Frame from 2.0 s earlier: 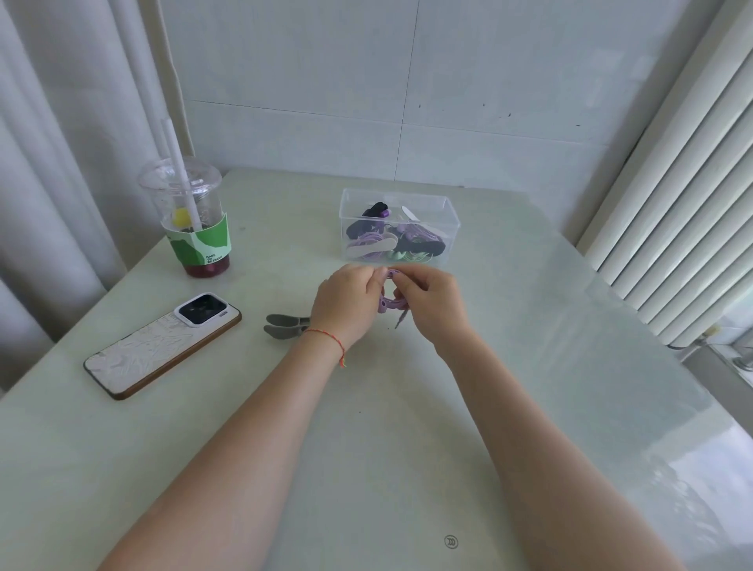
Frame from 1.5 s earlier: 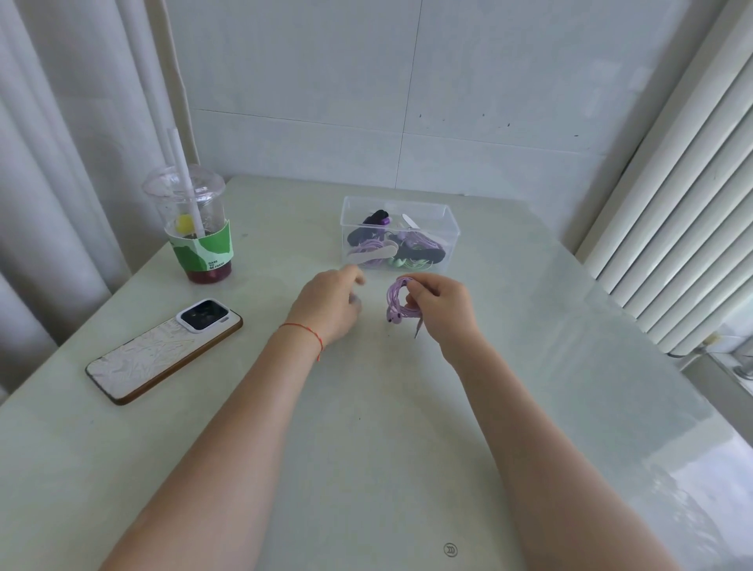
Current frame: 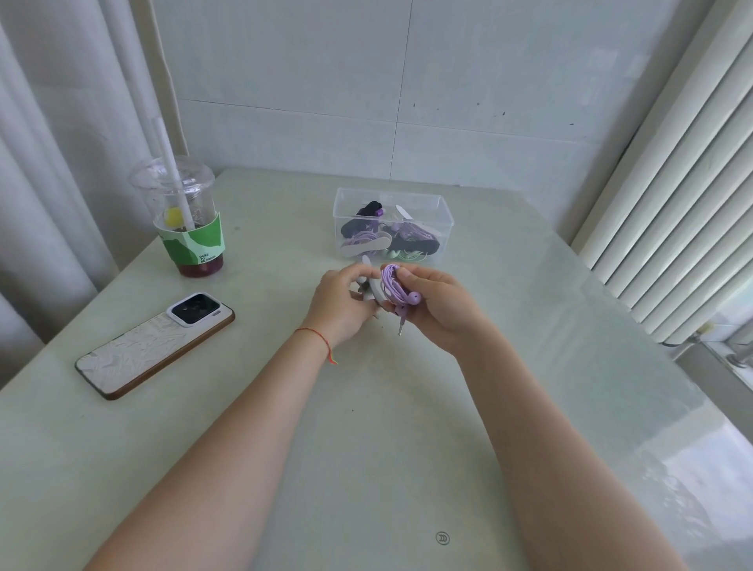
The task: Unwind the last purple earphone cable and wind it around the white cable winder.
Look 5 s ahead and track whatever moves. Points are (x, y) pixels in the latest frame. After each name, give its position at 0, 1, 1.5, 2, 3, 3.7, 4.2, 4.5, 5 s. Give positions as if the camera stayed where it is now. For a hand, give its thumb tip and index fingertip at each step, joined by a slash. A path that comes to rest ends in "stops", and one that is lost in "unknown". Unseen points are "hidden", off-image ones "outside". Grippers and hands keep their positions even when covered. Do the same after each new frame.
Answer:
purple earphones: (398, 288) (401, 304) (401, 288) (397, 285) (400, 289) (398, 295) stops
grey-white cable winder: (368, 284) (370, 291) (383, 316) (391, 312) (389, 306) (393, 299) stops
left hand: (377, 303)/(382, 279) (382, 291)/(376, 294) (393, 298)/(405, 295) (403, 291)/(409, 285) (401, 296)/(410, 290) (395, 307)/(407, 289) (397, 307)/(400, 295) (396, 309)/(398, 295) (398, 307)/(399, 303)
right hand: (395, 275)/(379, 278) (401, 286)/(384, 288) (406, 269)/(392, 267) (412, 261)/(393, 257) (406, 274)/(398, 274) (407, 279)/(395, 273) (404, 277)/(392, 273) (405, 280)/(396, 280) (415, 286)/(390, 278)

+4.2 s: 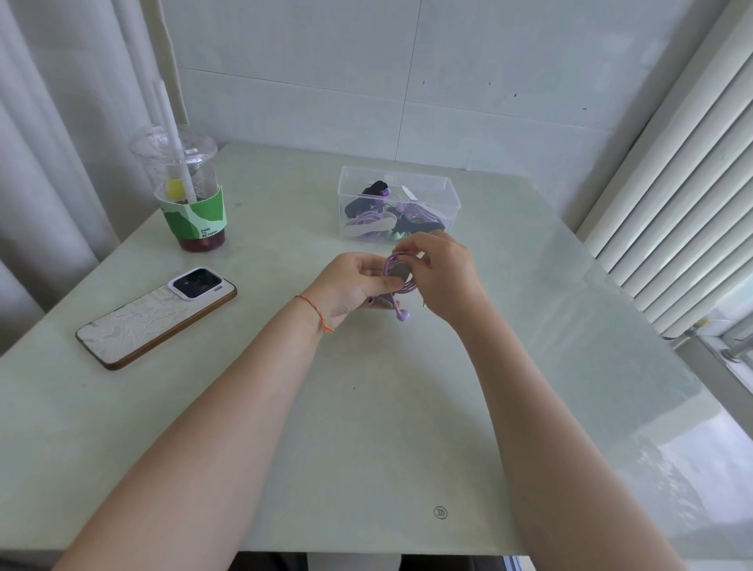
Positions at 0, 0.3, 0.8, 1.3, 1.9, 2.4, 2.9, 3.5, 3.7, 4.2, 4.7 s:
purple earphones: (400, 277) (401, 279) (403, 281) (398, 281) (404, 279) (401, 265) (397, 265) (385, 265) (392, 272) (396, 209) (394, 194)
grey-white cable winder: (395, 280) (395, 281) (397, 281) (395, 281) (392, 285) (390, 268) (397, 256) (381, 253) (382, 259) (386, 196) (406, 197)
left hand: (401, 288)/(404, 277) (399, 290)/(401, 277) (402, 288)/(402, 284) (399, 293)/(400, 289) (397, 286)/(394, 255) (391, 276)/(391, 254) (389, 267)/(389, 235) (370, 260)/(381, 240) (377, 250)/(392, 248) (372, 215)/(376, 213) (338, 184)/(329, 189)
right hand: (408, 258)/(397, 254) (410, 262)/(400, 261) (419, 268)/(394, 259) (411, 269)/(394, 262) (411, 265)/(405, 256) (411, 251)/(407, 247) (410, 256)/(408, 248) (406, 245)/(411, 243) (402, 256)/(396, 263) (413, 202)/(410, 203) (411, 169)/(417, 169)

